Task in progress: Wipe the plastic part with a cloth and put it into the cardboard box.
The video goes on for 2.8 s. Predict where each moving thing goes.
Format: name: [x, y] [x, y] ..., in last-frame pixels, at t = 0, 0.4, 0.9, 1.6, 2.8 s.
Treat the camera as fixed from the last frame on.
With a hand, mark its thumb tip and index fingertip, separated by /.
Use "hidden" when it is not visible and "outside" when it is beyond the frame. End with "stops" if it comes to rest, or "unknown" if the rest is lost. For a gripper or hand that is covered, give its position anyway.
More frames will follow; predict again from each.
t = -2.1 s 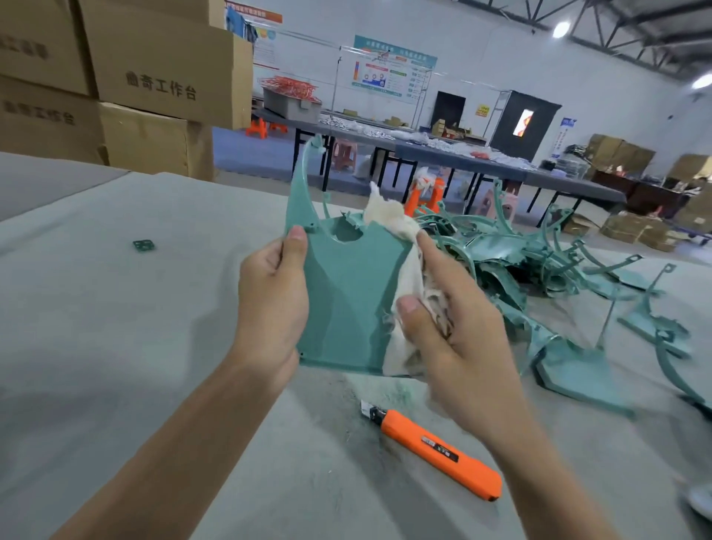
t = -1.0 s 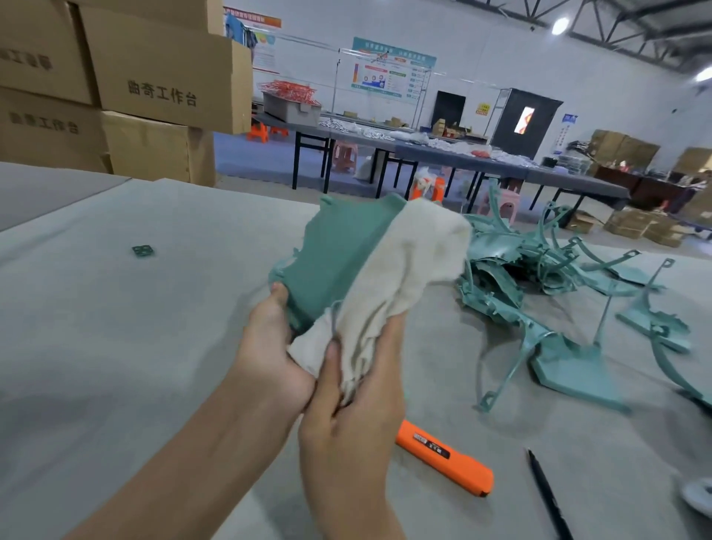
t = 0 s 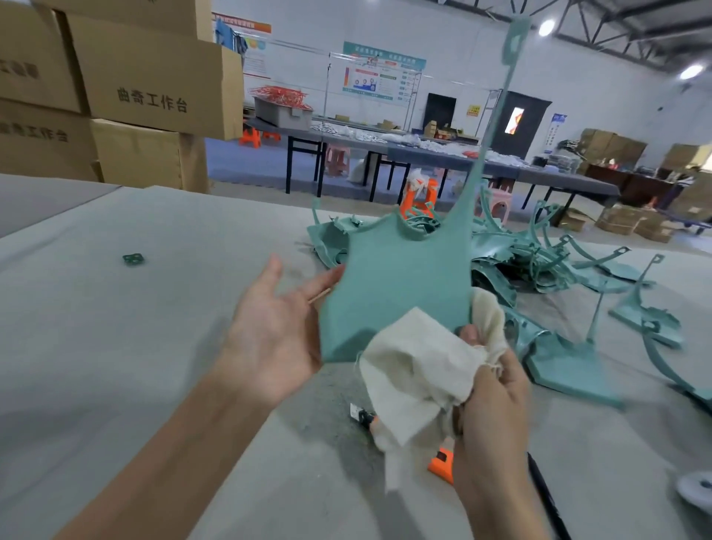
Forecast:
green plastic part with long arm: [400, 284] [397, 305] [395, 375] [346, 366] [275, 321]
white cloth: [423, 373] [434, 376] [514, 244] [324, 279] [505, 417]
left hand: [291, 250]/[353, 270] [378, 325]/[379, 295] [370, 377]/[384, 353] [347, 346]/[363, 290] [239, 312]/[255, 312]
right hand: [450, 334]/[445, 323] [491, 293]/[455, 324] [593, 180]/[556, 218] [374, 306]/[345, 270] [554, 370]/[533, 361]

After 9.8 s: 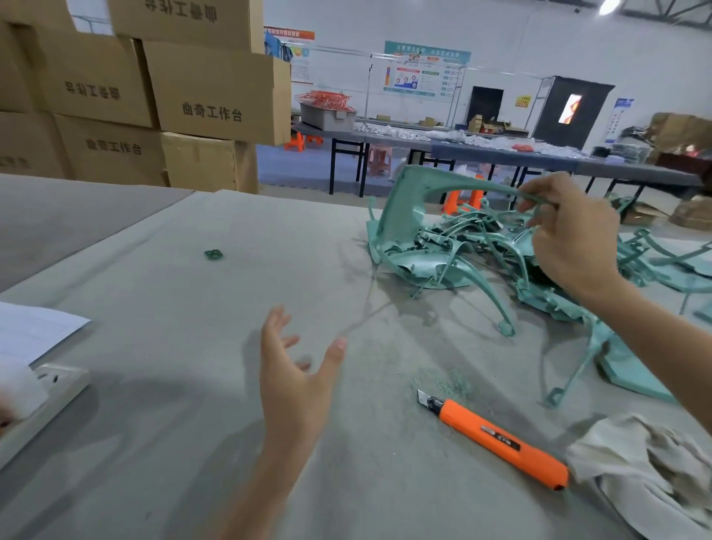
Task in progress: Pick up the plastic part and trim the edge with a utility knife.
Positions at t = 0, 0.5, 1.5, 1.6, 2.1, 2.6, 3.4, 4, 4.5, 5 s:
orange utility knife: [495, 439] [495, 439] [506, 356] [502, 339] [516, 326] [440, 349] [418, 395] [398, 397] [411, 382] [415, 388]
green plastic part with long arm: [406, 206] [357, 330] [371, 334] [368, 340] [420, 333] [345, 327] [340, 336] [348, 338] [365, 349] [367, 349]
left hand: [336, 338]/[288, 306] [349, 336]/[311, 288] [352, 353]/[343, 344] [355, 354]/[347, 338] [377, 353]/[298, 288] [334, 359]/[337, 345] [329, 364]/[337, 329] [336, 373]/[345, 328] [359, 377]/[369, 346] [364, 361]/[365, 361]
right hand: [550, 213]/[528, 188] [575, 320]/[528, 309] [502, 367]/[502, 363] [485, 335]/[471, 334] [471, 314]/[484, 331] [441, 325]/[412, 349] [389, 389]/[397, 392] [378, 398]/[390, 418] [391, 376]/[406, 403] [395, 382]/[412, 406]

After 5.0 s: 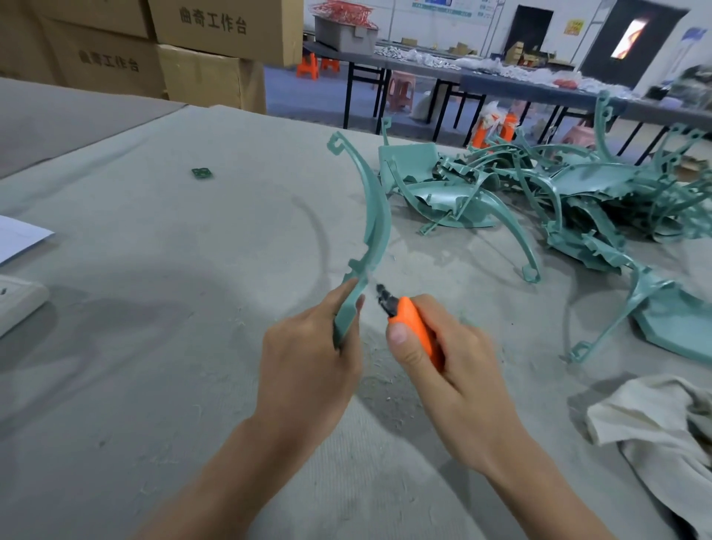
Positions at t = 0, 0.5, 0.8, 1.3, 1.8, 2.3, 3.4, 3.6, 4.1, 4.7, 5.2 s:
orange utility knife: [414, 331] [438, 310] [479, 284] [445, 330] [483, 287] [482, 324] [454, 308] [460, 306] [462, 307] [477, 302] [497, 282]
green plastic part with long arm: [358, 281] [379, 292] [409, 301] [363, 280] [401, 301] [397, 307] [389, 297] [386, 291] [388, 291] [403, 298] [419, 310]
left hand: [352, 294]/[357, 296] [373, 308]/[379, 316] [395, 330]/[399, 299] [336, 312]/[348, 275] [367, 344]/[387, 301] [360, 342]/[385, 301] [380, 304]/[367, 360] [378, 312]/[385, 299] [372, 314]/[377, 294] [377, 331]/[386, 305] [392, 337]/[401, 312]
right hand: [388, 320]/[408, 352] [413, 299]/[431, 336] [463, 265]/[462, 305] [412, 319]/[418, 336] [467, 269]/[453, 290] [427, 309]/[414, 301] [437, 290]/[450, 334] [440, 286]/[457, 331] [439, 291]/[460, 339] [455, 279]/[473, 332] [484, 256]/[489, 311]

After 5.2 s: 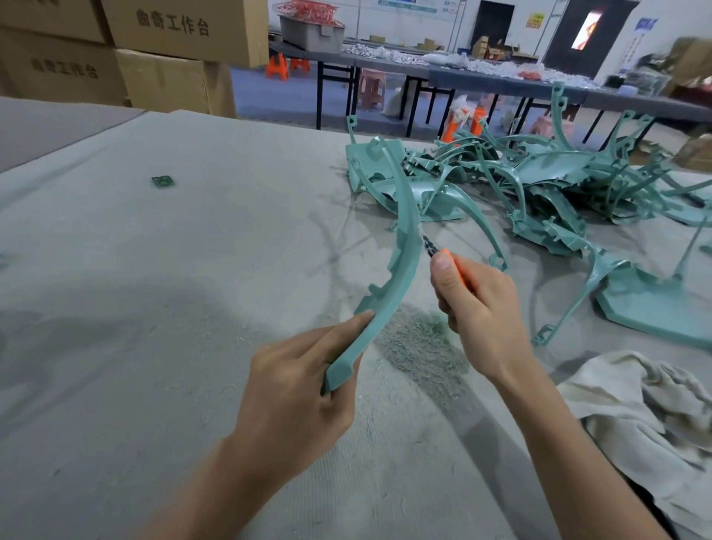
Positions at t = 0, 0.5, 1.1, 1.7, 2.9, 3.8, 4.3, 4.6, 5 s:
orange utility knife: [456, 273] [479, 261] [451, 311] [402, 331] [416, 297] [456, 252] [476, 243] [488, 237] [473, 245]
green plastic part with long arm: [380, 306] [398, 320] [385, 315] [311, 380] [309, 411] [331, 461] [344, 465] [353, 464] [334, 457]
left hand: [355, 335]/[363, 309] [382, 343]/[389, 318] [379, 359]/[380, 315] [333, 276]/[330, 340] [353, 305]/[330, 369] [386, 335]/[350, 393] [396, 350]/[352, 405] [399, 361]/[354, 412] [387, 356]/[345, 407]
right hand: [440, 248]/[452, 302] [458, 232]/[472, 289] [404, 275]/[438, 309] [381, 284]/[362, 344] [385, 276]/[429, 328] [432, 237]/[448, 298] [447, 222]/[464, 285] [458, 216]/[477, 282] [441, 221]/[466, 284]

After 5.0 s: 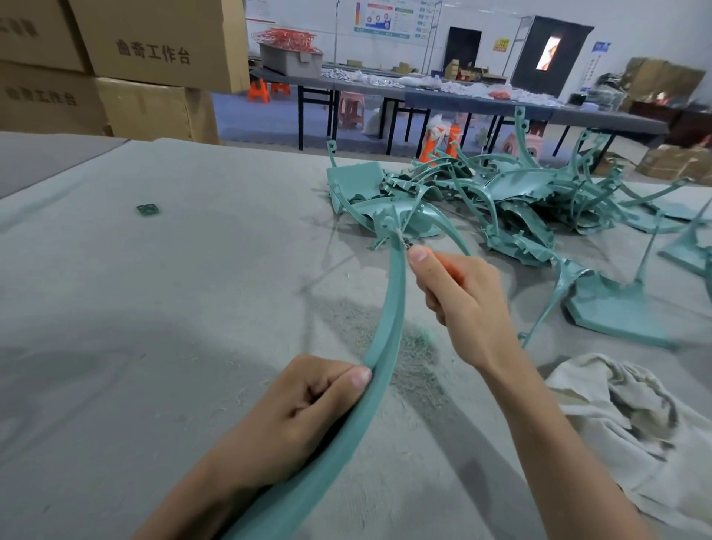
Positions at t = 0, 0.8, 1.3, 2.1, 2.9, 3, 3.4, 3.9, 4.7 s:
orange utility knife: [442, 265] [473, 295] [489, 288] [446, 310] [492, 276] [501, 275] [465, 311] [462, 303] [459, 308]
green plastic part with long arm: [323, 468] [341, 479] [337, 489] [328, 478] [354, 506] [353, 506] [329, 454] [346, 406] [291, 273]
left hand: [368, 370]/[332, 421] [388, 385]/[339, 416] [385, 387]/[331, 414] [380, 378]/[332, 415] [402, 411]/[347, 436] [400, 409]/[345, 433] [352, 340]/[309, 379] [316, 299]/[310, 302] [334, 327]/[335, 302]
right hand: [411, 246]/[439, 299] [421, 290]/[429, 286] [457, 247]/[451, 269] [404, 291]/[420, 307] [462, 230]/[467, 262] [473, 228]/[472, 260] [423, 280]/[419, 286] [422, 278]/[416, 288] [427, 260]/[429, 282]

